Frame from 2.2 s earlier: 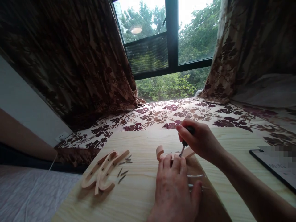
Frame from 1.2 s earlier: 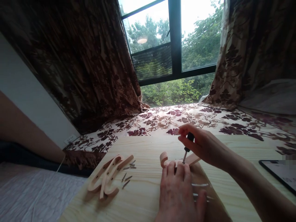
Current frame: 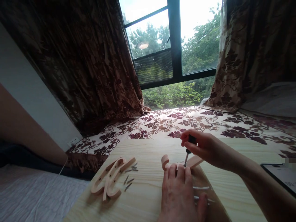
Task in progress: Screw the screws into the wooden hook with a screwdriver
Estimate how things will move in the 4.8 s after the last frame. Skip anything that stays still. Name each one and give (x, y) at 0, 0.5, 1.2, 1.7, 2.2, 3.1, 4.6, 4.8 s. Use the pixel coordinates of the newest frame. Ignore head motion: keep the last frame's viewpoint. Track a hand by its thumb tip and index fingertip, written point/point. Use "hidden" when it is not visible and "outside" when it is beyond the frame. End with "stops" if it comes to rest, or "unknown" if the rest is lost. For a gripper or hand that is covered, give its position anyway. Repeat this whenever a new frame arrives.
left hand: (204, 196)/(190, 168) (202, 196)/(190, 169) (205, 195)/(191, 168) (205, 194)/(191, 168) (205, 194)/(190, 168) (205, 194)/(191, 168) (205, 201)/(195, 171) (206, 200)/(194, 171)
right hand: (184, 143)/(182, 142) (185, 141)/(184, 142) (183, 140)/(180, 138) (183, 142)/(180, 136) (184, 140)/(182, 138) (183, 142)/(183, 140) (199, 151)/(189, 155) (197, 150)/(187, 153)

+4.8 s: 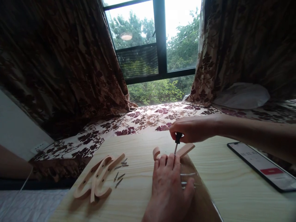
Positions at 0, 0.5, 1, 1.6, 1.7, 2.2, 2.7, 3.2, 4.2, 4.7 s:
right hand: (184, 138)/(176, 142) (185, 141)/(178, 141) (180, 142)/(180, 141) (179, 142)/(179, 142) (179, 143)/(179, 142) (178, 145)/(176, 144) (178, 144)/(175, 143) (181, 137)/(175, 139) (179, 139)/(172, 137) (177, 139)/(178, 140)

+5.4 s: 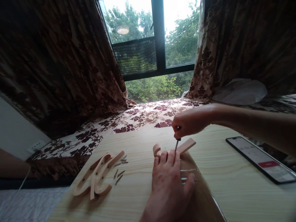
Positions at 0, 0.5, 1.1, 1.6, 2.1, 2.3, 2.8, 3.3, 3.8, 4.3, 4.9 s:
black-handled screwdriver: (178, 137) (177, 137) (176, 136) (175, 135) (178, 128) (181, 128) (177, 133) stops
left hand: (192, 174)/(180, 152) (192, 174)/(180, 152) (193, 175)/(179, 152) (186, 175)/(177, 152) (184, 170)/(177, 150) (180, 169)/(178, 156) (159, 137)/(162, 135) (185, 176)/(189, 173) (183, 176)/(181, 157) (186, 166)/(184, 152) (186, 166)/(182, 152)
right hand: (176, 138)/(181, 137) (175, 137)/(178, 137) (175, 134)/(176, 135) (171, 129)/(176, 133) (174, 123)/(181, 126) (176, 120)/(184, 125) (173, 126)/(179, 131) (173, 126)/(181, 131) (173, 127)/(181, 131) (173, 129)/(180, 132) (171, 129)/(178, 132)

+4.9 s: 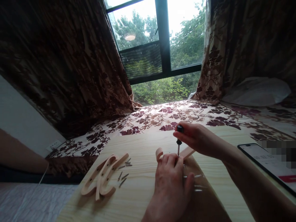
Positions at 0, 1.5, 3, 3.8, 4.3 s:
right hand: (174, 134)/(182, 137) (179, 138)/(181, 138) stops

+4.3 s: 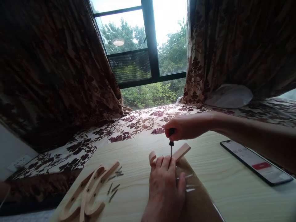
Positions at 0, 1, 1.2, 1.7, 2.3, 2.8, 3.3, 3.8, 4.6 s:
right hand: (173, 139)/(171, 141) (172, 140)/(171, 140) (171, 138)/(173, 140) (166, 137)/(171, 139) (163, 137)/(171, 139) (165, 138)/(172, 140) stops

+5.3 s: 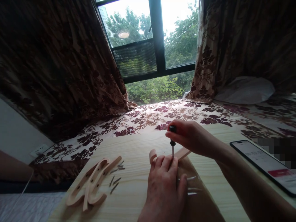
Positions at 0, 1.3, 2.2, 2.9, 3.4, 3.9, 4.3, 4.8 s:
black-handled screwdriver: (173, 142) (174, 143) (173, 141) (171, 135) (169, 129) (173, 129) stops
left hand: (183, 174)/(180, 158) (182, 175)/(182, 159) (183, 176)/(181, 159) (187, 174)/(173, 148) (188, 164)/(172, 143) (187, 172)/(178, 145) (189, 170)/(179, 145) (190, 169)/(180, 145)
right hand: (168, 135)/(172, 137) (170, 136)/(169, 136) (167, 133)/(174, 136) (166, 126)/(170, 130) (165, 122)/(173, 125) (168, 126)/(176, 128) (169, 124)/(175, 127) (169, 123)/(172, 125)

